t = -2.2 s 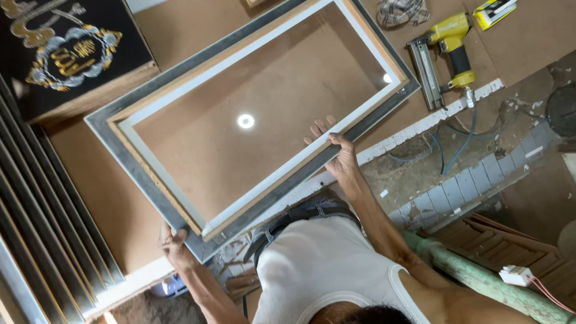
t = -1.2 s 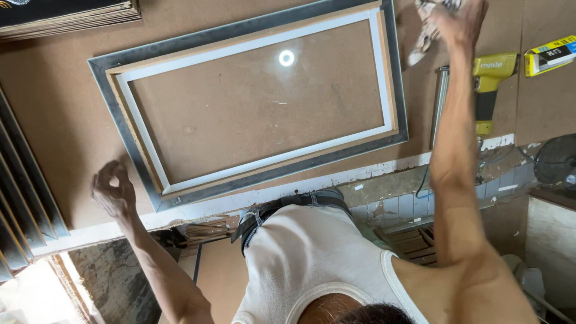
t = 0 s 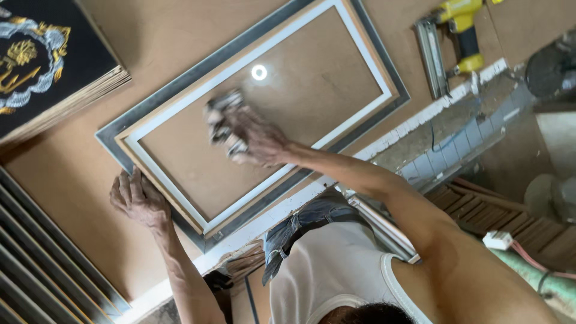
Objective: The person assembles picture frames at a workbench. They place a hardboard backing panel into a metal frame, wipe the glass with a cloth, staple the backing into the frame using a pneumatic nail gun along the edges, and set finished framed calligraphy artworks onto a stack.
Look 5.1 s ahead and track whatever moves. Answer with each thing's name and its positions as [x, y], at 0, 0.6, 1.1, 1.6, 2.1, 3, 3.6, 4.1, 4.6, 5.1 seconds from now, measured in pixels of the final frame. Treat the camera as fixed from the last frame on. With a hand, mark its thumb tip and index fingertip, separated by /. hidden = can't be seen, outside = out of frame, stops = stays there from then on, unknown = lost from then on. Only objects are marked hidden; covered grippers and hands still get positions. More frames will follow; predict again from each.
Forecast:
plaid cloth: [229, 124] [354, 99] [220, 117] [200, 184] [334, 67] [361, 32] outside stops
black calligraphy panel with hardboard back: [38, 50] [38, 50] [38, 50] [38, 50] [38, 50] [38, 50] outside outside outside [225, 204]
left hand: [142, 179]/[137, 170] [135, 170]/[127, 158] [135, 164]/[124, 150] [136, 163]/[126, 149] [138, 167]/[128, 154] [125, 164]/[118, 153] outside outside [34, 94]/outside [234, 274]/[221, 236]
right hand: [235, 154]/[227, 119] [325, 102]/[350, 74] [224, 139]/[200, 97] [205, 204]/[191, 163] [311, 84]/[319, 46] [361, 35]/[360, 14] [101, 52]/[105, 45] [65, 27]/[76, 25] outside [382, 124]/[372, 114]

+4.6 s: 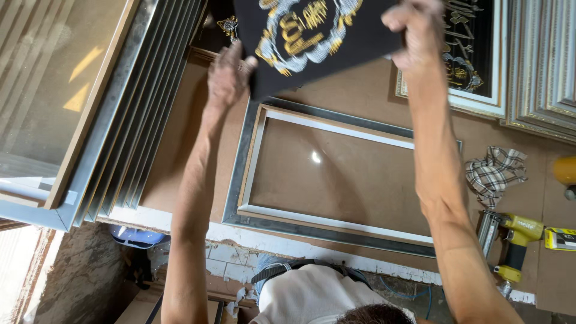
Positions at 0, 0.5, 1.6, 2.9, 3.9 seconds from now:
black calligraphy panel with hardboard back: [317, 25] [316, 178] [343, 169] [346, 177] [347, 176]
left hand: [255, 61]/[237, 41] [244, 264]/[256, 229] [240, 161]/[235, 146] [270, 119]/[276, 102] [279, 119]/[283, 103]
right hand: [414, 39]/[407, 0] [427, 262]/[427, 248] [442, 202]/[445, 189] [432, 249]/[445, 227] [425, 251]/[442, 231]

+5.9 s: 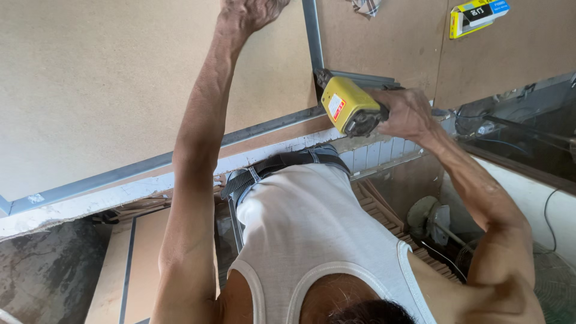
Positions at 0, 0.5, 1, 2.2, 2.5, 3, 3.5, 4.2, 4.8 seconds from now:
yellow pneumatic nail gun: [358, 103] [356, 110] [360, 67] [369, 4] outside outside outside outside outside
right hand: [373, 115]/[366, 89] [372, 125]/[360, 97] [373, 84]/[369, 57] [366, 45]/[366, 23] [328, 2]/outside outside [302, 3]/outside [224, 9]/outside [79, 21]/outside

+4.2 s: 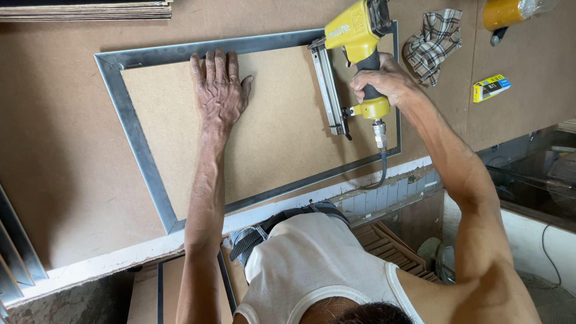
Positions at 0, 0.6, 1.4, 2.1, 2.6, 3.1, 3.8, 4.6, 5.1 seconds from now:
yellow pneumatic nail gun: [355, 61] [270, 67] [233, 70] [172, 89] [186, 125] [187, 170] [193, 177] [280, 196] [269, 213]
left hand: [253, 74]/[230, 49] [210, 82]/[176, 50] [214, 83]/[167, 44] [194, 132]/[153, 108] [204, 154]/[161, 135] [207, 173]/[170, 160] [203, 171]/[168, 157] [215, 181]/[210, 165] [225, 182]/[218, 165]
right hand: [356, 84]/[352, 67] [280, 90]/[272, 69] [252, 91]/[245, 69] [202, 101]/[192, 78] [220, 132]/[211, 110] [224, 170]/[216, 150] [228, 177]/[220, 155] [292, 205]/[287, 190] [286, 222]/[285, 206]

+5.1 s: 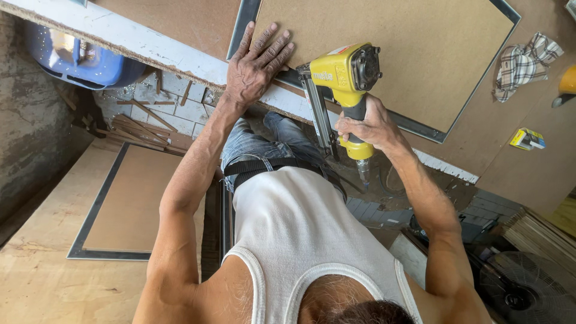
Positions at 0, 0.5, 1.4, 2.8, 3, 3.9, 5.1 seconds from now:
glazed picture frame, white and gold with grey back: [371, 43] [371, 43] [371, 43] [371, 43] [371, 43] [390, 33] outside
black calligraphy panel with hardboard back: [371, 43] [371, 43] [371, 43] [371, 43] [371, 43] [390, 33] outside
yellow pneumatic nail gun: [344, 97] [375, 120] [408, 147] [456, 169] [464, 171] [503, 129] [503, 129]
left hand: [286, 69]/[295, 43] [302, 76]/[308, 47] [340, 104]/[361, 88] [384, 128]/[408, 110] [384, 129]/[406, 110] outside outside
right hand: [340, 124]/[341, 114] [364, 144]/[365, 131] [382, 165]/[384, 153] [432, 183]/[435, 173] [441, 185]/[443, 173] [473, 73]/[465, 76] [440, 108]/[440, 100]

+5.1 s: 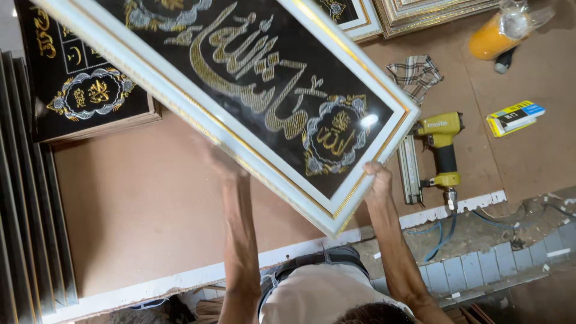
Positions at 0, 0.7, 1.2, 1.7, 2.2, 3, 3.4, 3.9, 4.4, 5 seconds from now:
glazed picture frame, white and gold with grey back: [243, 67] outside outside outside outside outside hidden hidden hidden hidden
black calligraphy panel with hardboard back: [245, 63] outside outside outside outside hidden hidden hidden hidden hidden
glazed picture frame, white and gold with grey back: hidden hidden hidden outside outside [11, 214] [235, 238] [207, 148] [250, 186] [216, 225]
left hand: [241, 145]/[219, 127] outside [230, 88]/[222, 75] [57, 316]/[63, 311] outside outside [120, 267]/[124, 252] [90, 187]/[97, 182] [147, 182]/[143, 204] outside/[19, 246]
right hand: [367, 166]/[363, 160] [308, 34]/[314, 29] [322, 37]/[321, 48] [200, 122]/[201, 123] outside/[11, 191] [255, 110]/[242, 92] [388, 233]/[390, 212] [394, 90]/[403, 79] [358, 139]/[367, 133] [481, 186]/[459, 136]

